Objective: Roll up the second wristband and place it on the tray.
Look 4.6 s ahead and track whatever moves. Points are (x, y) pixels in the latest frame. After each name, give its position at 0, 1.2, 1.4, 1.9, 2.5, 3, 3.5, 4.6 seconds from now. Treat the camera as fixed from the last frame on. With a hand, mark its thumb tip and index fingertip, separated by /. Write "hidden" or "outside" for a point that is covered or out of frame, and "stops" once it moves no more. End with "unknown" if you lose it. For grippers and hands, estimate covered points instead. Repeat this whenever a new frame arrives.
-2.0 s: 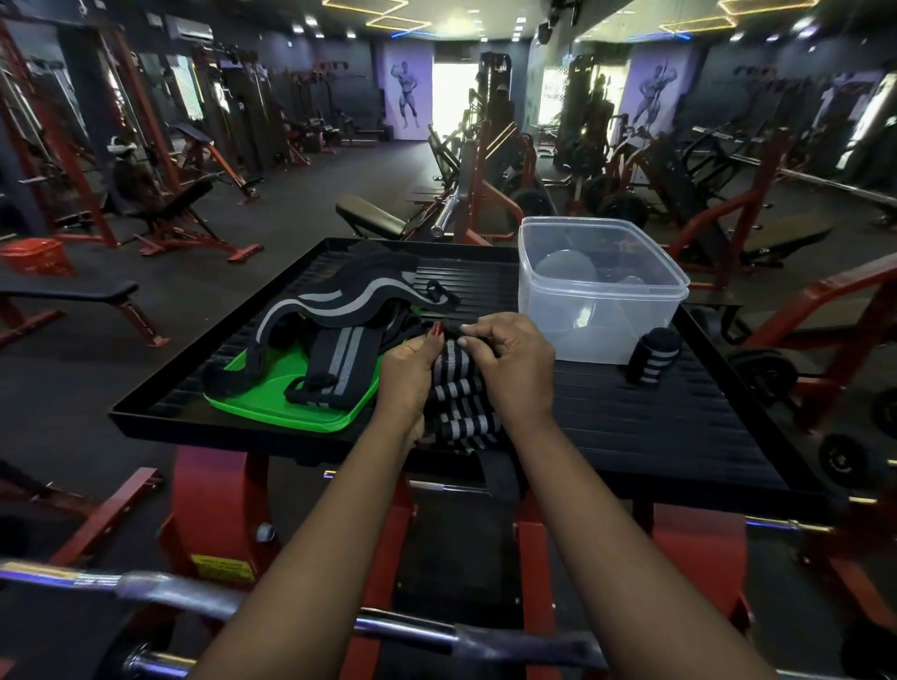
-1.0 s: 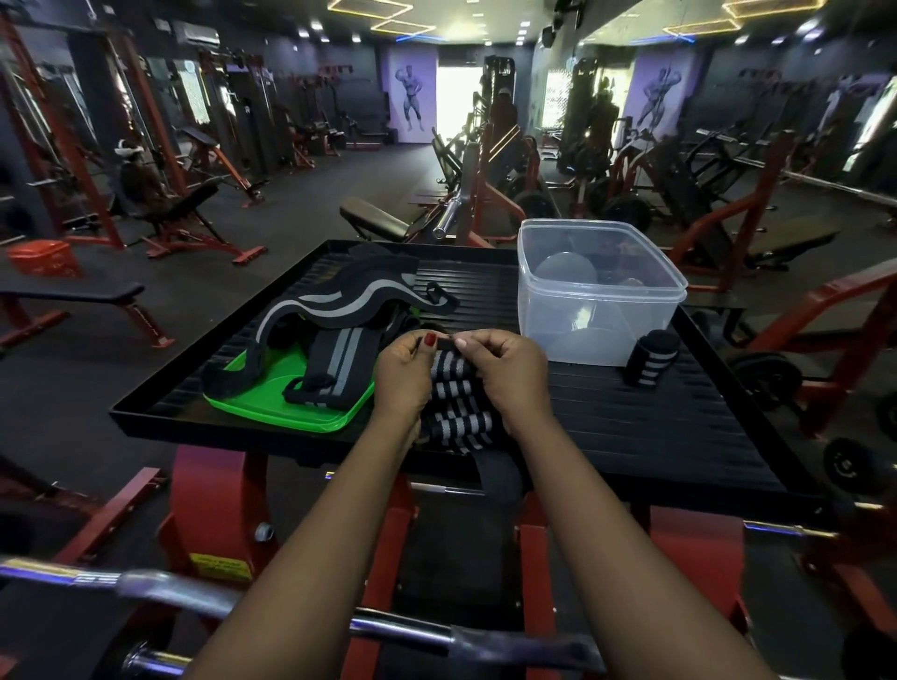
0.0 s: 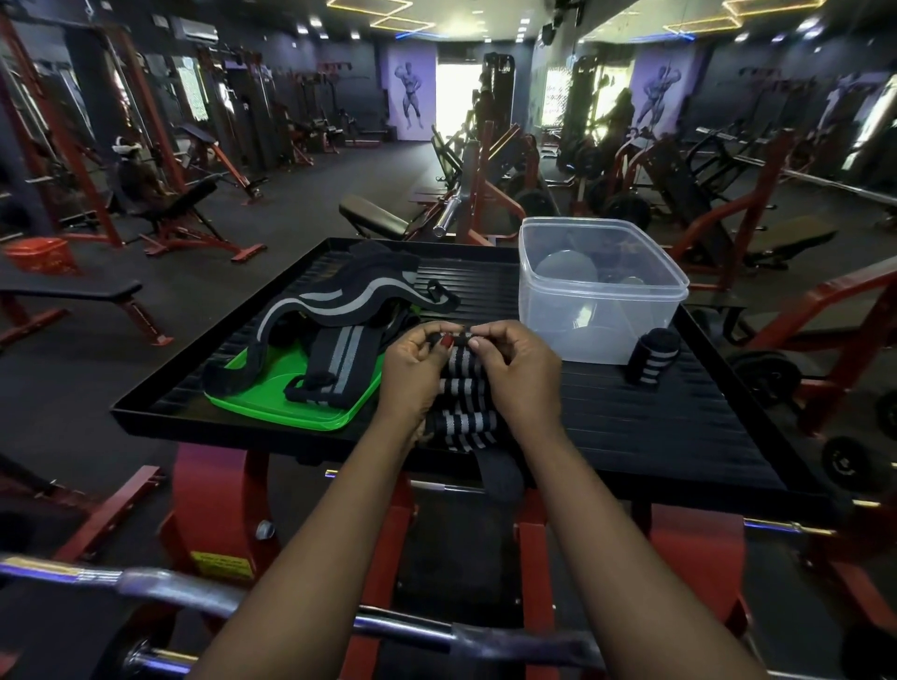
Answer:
left hand: (450, 340)/(460, 331) (463, 347)/(460, 332) (453, 345)/(444, 310) (447, 335)/(448, 311) (444, 326)/(464, 318) (459, 339)/(469, 332) (455, 335)/(472, 339) (463, 346)/(458, 328)
right hand: (475, 339)/(472, 333) (479, 343)/(472, 333) (476, 338)/(476, 320) (490, 331)/(487, 317) (501, 332)/(504, 303) (494, 332)/(495, 326) (482, 334)/(481, 323) (477, 338)/(483, 329)

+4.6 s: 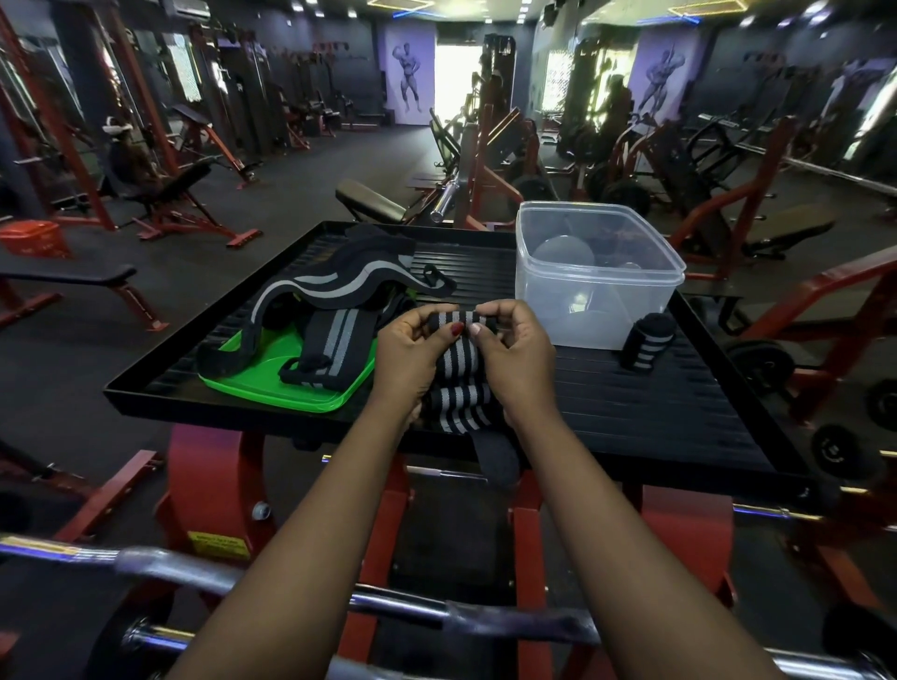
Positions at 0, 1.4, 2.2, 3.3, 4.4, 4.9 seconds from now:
left hand: (458, 329)/(453, 311) (442, 316)/(439, 306) (451, 327)/(452, 306) (450, 314)/(452, 306) (451, 323)/(451, 319) (449, 322)/(450, 310)

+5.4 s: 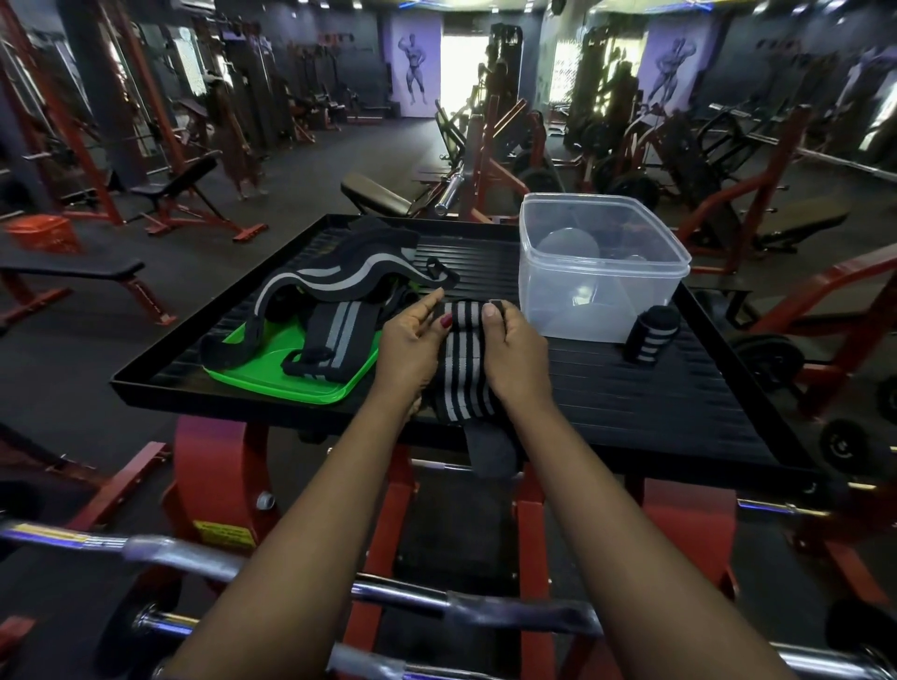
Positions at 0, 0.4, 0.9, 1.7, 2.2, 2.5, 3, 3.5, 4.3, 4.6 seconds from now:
black wristband with multiple grey stripes: (464, 359) (471, 360) (471, 358) (463, 354) (463, 351) (461, 351) (471, 344) (465, 335) stops
left hand: (448, 318)/(443, 292) (444, 317)/(454, 302) (470, 324)/(463, 304) (458, 328)/(453, 304) (460, 321)/(458, 301) (456, 328)/(456, 308) (464, 321)/(458, 299) (449, 311)/(449, 285) (451, 312)/(448, 297) (451, 322)/(448, 303)
right hand: (490, 303)/(478, 315) (505, 306)/(486, 326) (497, 306)/(489, 298) (478, 323)/(477, 306) (469, 327)/(475, 302) (467, 316)/(478, 301) (478, 333)/(490, 305) (480, 312)/(477, 299) (479, 324)/(477, 300) (471, 313)/(479, 304)

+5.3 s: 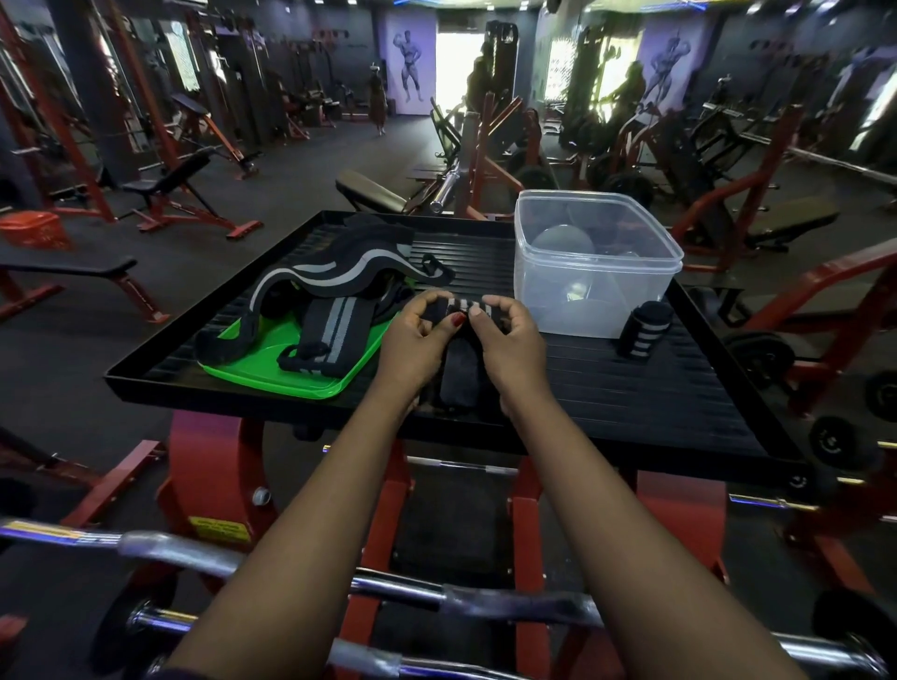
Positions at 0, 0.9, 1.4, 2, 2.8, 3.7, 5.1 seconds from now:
black wristband with multiple grey stripes: (462, 324) (445, 311) (451, 331) (462, 324) (459, 328) (468, 334) (612, 321)
left hand: (459, 316)/(457, 295) (428, 304)/(426, 295) (432, 314)/(435, 309) (447, 307)/(456, 313) (466, 350)/(459, 312) (470, 326)/(462, 315) (613, 342)/(612, 319)
right hand: (474, 306)/(480, 298) (474, 346)/(462, 270) (453, 336)/(448, 325) (468, 313)/(468, 321) (462, 321)/(468, 323) (484, 308)/(464, 303) (632, 346)/(636, 317)

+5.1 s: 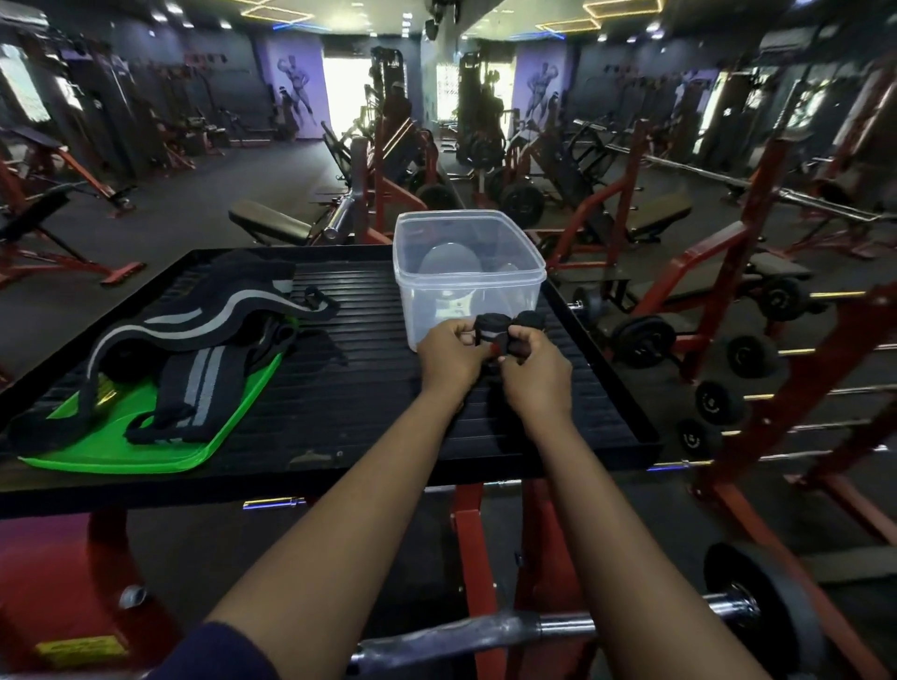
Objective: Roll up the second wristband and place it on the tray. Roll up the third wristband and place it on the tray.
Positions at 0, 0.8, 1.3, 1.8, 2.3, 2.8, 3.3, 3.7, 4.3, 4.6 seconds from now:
black wristband with one grey stripe: (193, 329) (193, 329) (193, 329) (191, 327) (196, 293) (318, 337) (353, 369) (345, 365) (340, 456) (341, 459)
left hand: (494, 355)/(489, 333) (412, 338)/(418, 327) (216, 362)/(227, 342) (150, 365)/(95, 339) (107, 282)/(101, 240) (294, 311)/(293, 293) (328, 341)/(340, 364) (330, 384)/(339, 384) (332, 360)/(341, 369) (322, 378)/(340, 378)
right hand: (510, 356)/(511, 328) (432, 337)/(424, 329) (244, 360)/(230, 354) (169, 399)/(156, 395) (212, 308)/(189, 342) (324, 305)/(291, 324) (367, 391)/(344, 376) (359, 387)/(346, 382) (349, 364)/(348, 384) (356, 352)/(355, 368)

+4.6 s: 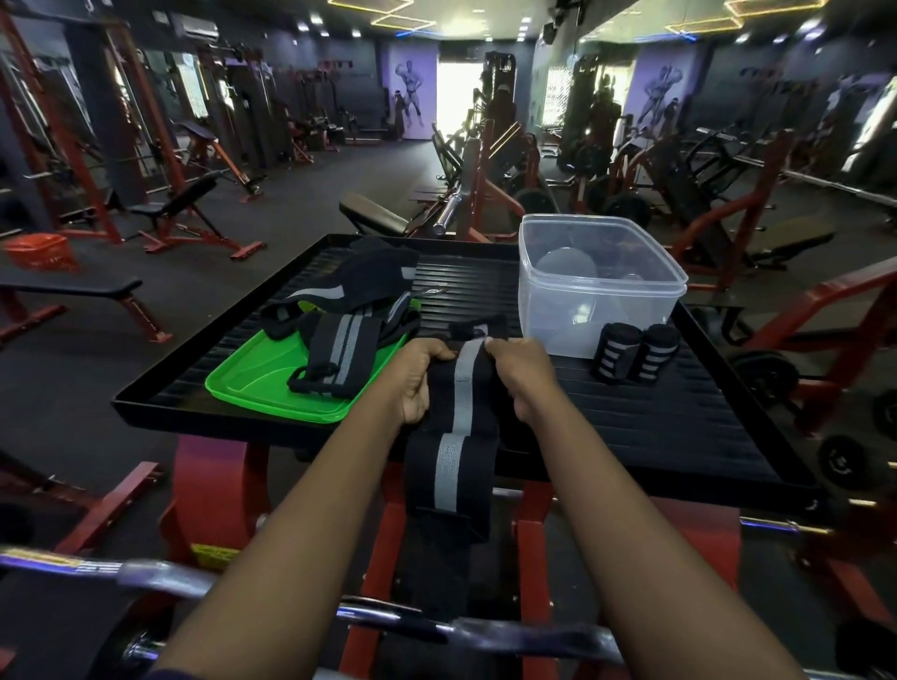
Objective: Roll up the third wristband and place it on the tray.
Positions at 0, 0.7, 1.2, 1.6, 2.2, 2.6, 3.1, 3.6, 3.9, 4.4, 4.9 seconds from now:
left hand: (452, 362)/(471, 364) (459, 344)/(468, 327) (455, 330)/(467, 315) (451, 315)/(469, 315) (456, 323)/(454, 313) (459, 328)/(459, 313) (460, 318)/(456, 310) (457, 306)/(463, 308) (461, 318)/(463, 310) stops
right hand: (484, 342)/(481, 357) (479, 341)/(493, 342) (458, 321)/(465, 318) (462, 341)/(468, 323) (476, 327)/(471, 321) (480, 329)/(477, 320) (477, 317)/(478, 302) (477, 317)/(476, 307) (472, 318)/(473, 310) stops

